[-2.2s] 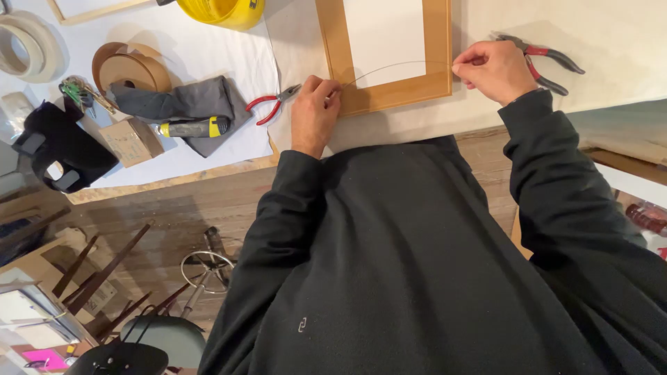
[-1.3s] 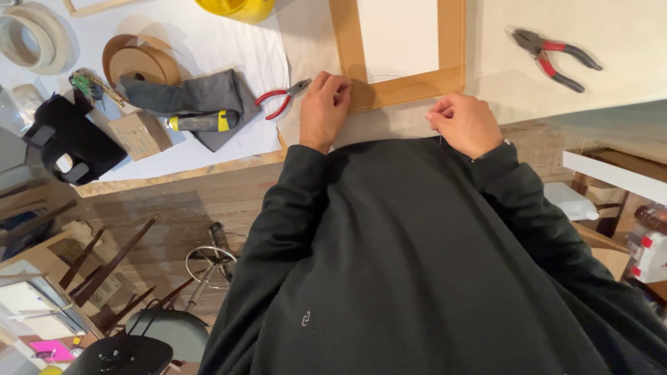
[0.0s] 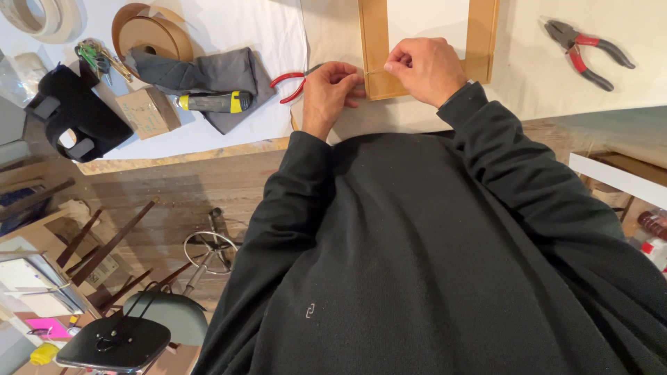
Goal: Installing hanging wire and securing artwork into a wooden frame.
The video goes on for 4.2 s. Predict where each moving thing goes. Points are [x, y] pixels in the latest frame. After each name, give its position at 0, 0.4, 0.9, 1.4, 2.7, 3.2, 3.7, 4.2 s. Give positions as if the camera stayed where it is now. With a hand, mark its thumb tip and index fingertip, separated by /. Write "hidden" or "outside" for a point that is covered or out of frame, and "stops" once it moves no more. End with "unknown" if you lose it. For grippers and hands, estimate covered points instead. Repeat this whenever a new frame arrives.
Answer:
thin piece of hanging wire: [381, 71] [381, 70] [381, 71] [406, 67] [436, 57] stops
left hand: [356, 78]/[356, 74] [359, 72]/[358, 75] [366, 73]/[361, 74] stops
right hand: [394, 67]/[395, 66] [393, 66]/[395, 66] [393, 68]/[395, 68] [438, 63]/[441, 60] [508, 55]/[508, 59] stops

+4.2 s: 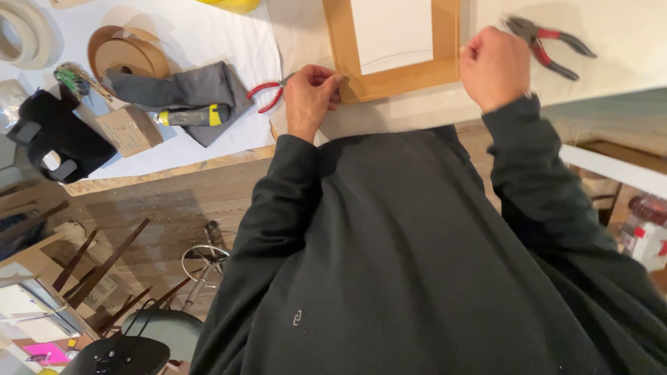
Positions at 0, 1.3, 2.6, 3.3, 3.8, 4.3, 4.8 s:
thin piece of hanging wire: [400, 54] [291, 79] [410, 131] [411, 136] [450, 119] [458, 117] [460, 117]
small red-handled pliers: [272, 91] [379, 75] [499, 106] [496, 107] [490, 101] [485, 112] [485, 113]
left hand: [339, 77]/[334, 80] [293, 109]/[306, 100] [463, 119]/[476, 115] [459, 123]/[474, 119] [475, 132]/[475, 101] [492, 120]/[493, 113] [488, 117]/[492, 110]
right hand: [471, 49]/[476, 56] [382, 84]/[381, 64] [482, 114]/[472, 100] [478, 117]/[470, 104] [477, 114]/[490, 111] [474, 125]/[489, 116] [479, 123]/[491, 121]

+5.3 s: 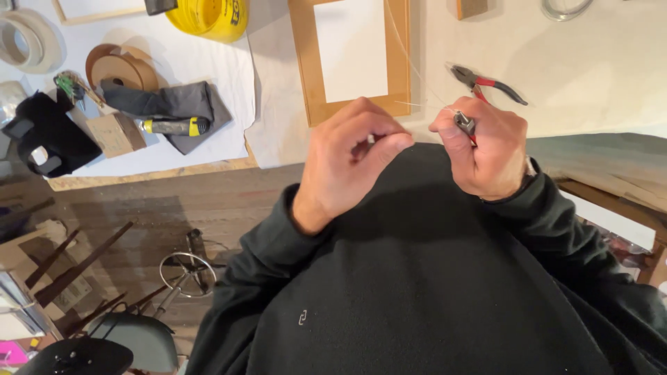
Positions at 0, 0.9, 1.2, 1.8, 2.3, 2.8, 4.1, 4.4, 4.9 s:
thin piece of hanging wire: [417, 78] [406, 121] [383, 96] [393, 116] [370, 102] [342, 108] [366, 100] [353, 101] [358, 98]
small red-handled pliers: [466, 126] [453, 129] [448, 138] [458, 130] [446, 114] [440, 128] [438, 109] [433, 117] [437, 107]
left hand: [412, 139]/[400, 139] [451, 127]/[454, 95] [445, 128]/[442, 115] [453, 124]/[442, 116] [408, 90]/[422, 92] [411, 106]/[418, 113] [409, 102]/[416, 93] [415, 96]/[413, 106] [413, 82]/[421, 82]
right hand: [437, 118]/[442, 123] [429, 140]/[428, 137] [421, 152]/[423, 159] [434, 137]/[424, 146] [432, 116]/[444, 140] [437, 132]/[440, 160] [440, 111]/[444, 150] [431, 120]/[434, 153] [446, 109]/[426, 153]

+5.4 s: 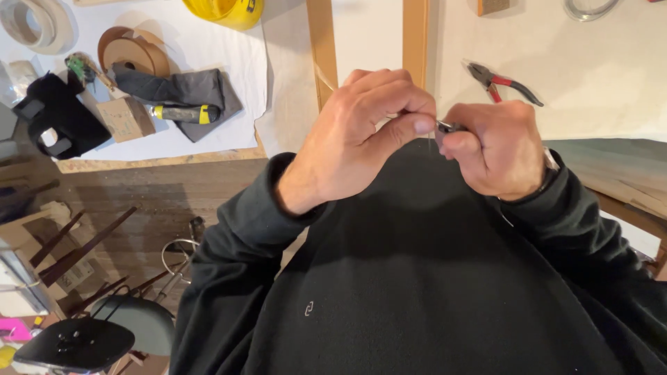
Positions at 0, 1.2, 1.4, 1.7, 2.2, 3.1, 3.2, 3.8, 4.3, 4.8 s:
thin piece of hanging wire: [375, 120] [390, 107] [393, 112] [374, 115] [382, 121] [363, 113] [370, 113] [363, 120] [352, 104] [390, 111]
small red-handled pliers: [451, 129] [463, 116] [462, 120] [465, 123] [470, 131] [459, 123] [462, 124] [463, 129] [467, 123] [469, 125]
left hand: [436, 126]/[426, 125] [442, 87]/[443, 89] [445, 104]/[445, 106] [440, 132]/[439, 103] [453, 111]/[450, 120] [449, 115]/[443, 117] [445, 124]/[442, 123] [438, 113]/[445, 121] [453, 104]/[458, 107] [450, 127]/[450, 48]
right hand: [438, 133]/[451, 149] [461, 121]/[450, 162] [456, 122]/[456, 151] [462, 125]/[459, 166] [470, 138]/[456, 174] [452, 128]/[457, 161] [457, 127]/[461, 168] [460, 136]/[454, 173] [476, 125]/[452, 170] [469, 129]/[461, 171]

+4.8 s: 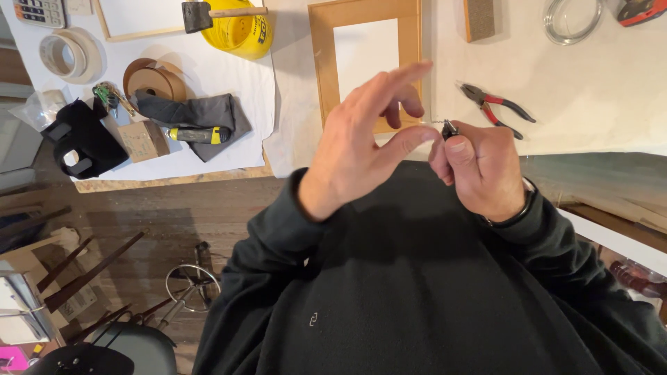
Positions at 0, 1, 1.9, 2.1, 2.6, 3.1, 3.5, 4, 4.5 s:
thin piece of hanging wire: [380, 120] [359, 102] [358, 97] [363, 98] [367, 108] [377, 101] [414, 101] [466, 120] [451, 118]
small red-handled pliers: [449, 132] [440, 144] [442, 146] [441, 145] [446, 150] [458, 155] [492, 159] [541, 118] [546, 96]
left hand: [433, 134]/[428, 66] [430, 143]/[436, 108] [427, 141]/[435, 106] [423, 140]/[439, 110] [428, 145]/[437, 119] [433, 149]/[450, 123] [474, 152]/[491, 128] [505, 131]/[510, 129] [473, 65]/[484, 56]
right hand: [448, 133]/[445, 175] [427, 150]/[428, 154] [435, 155]/[424, 157] [430, 156]/[423, 153] [433, 162]/[437, 161] [448, 168]/[454, 172] [481, 167]/[488, 169] [522, 125]/[513, 128] [502, 127]/[499, 113]

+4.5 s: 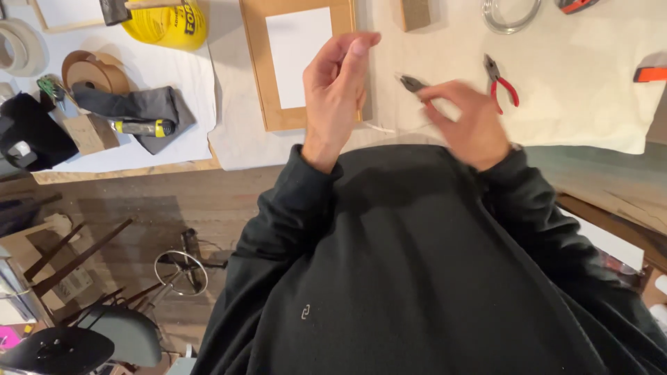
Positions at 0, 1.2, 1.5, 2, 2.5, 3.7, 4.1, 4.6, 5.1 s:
thin piece of hanging wire: [349, 104] [307, 101] [289, 97] [196, 98] [235, 103] [244, 93] [225, 107] [216, 103] [231, 110]
red and black wire cutters: [432, 97] [432, 97] [425, 90] [451, 61] [353, 108] [332, 120] [341, 97] [333, 98] [329, 101]
left hand: [359, 49]/[377, 39] [310, 77]/[311, 80] [284, 74]/[285, 79] [280, 97]/[270, 95] [284, 114]/[277, 109] [277, 119]/[261, 115] [269, 105]/[254, 103] [274, 116]/[262, 117] [275, 119]/[259, 112]
right hand: [427, 111]/[423, 97] [404, 107]/[424, 86] [426, 108]/[443, 91] [431, 107]/[441, 75] [345, 122]/[328, 87] [325, 127]/[306, 99] [344, 96]/[330, 53] [347, 97]/[318, 54] [346, 98]/[315, 60]

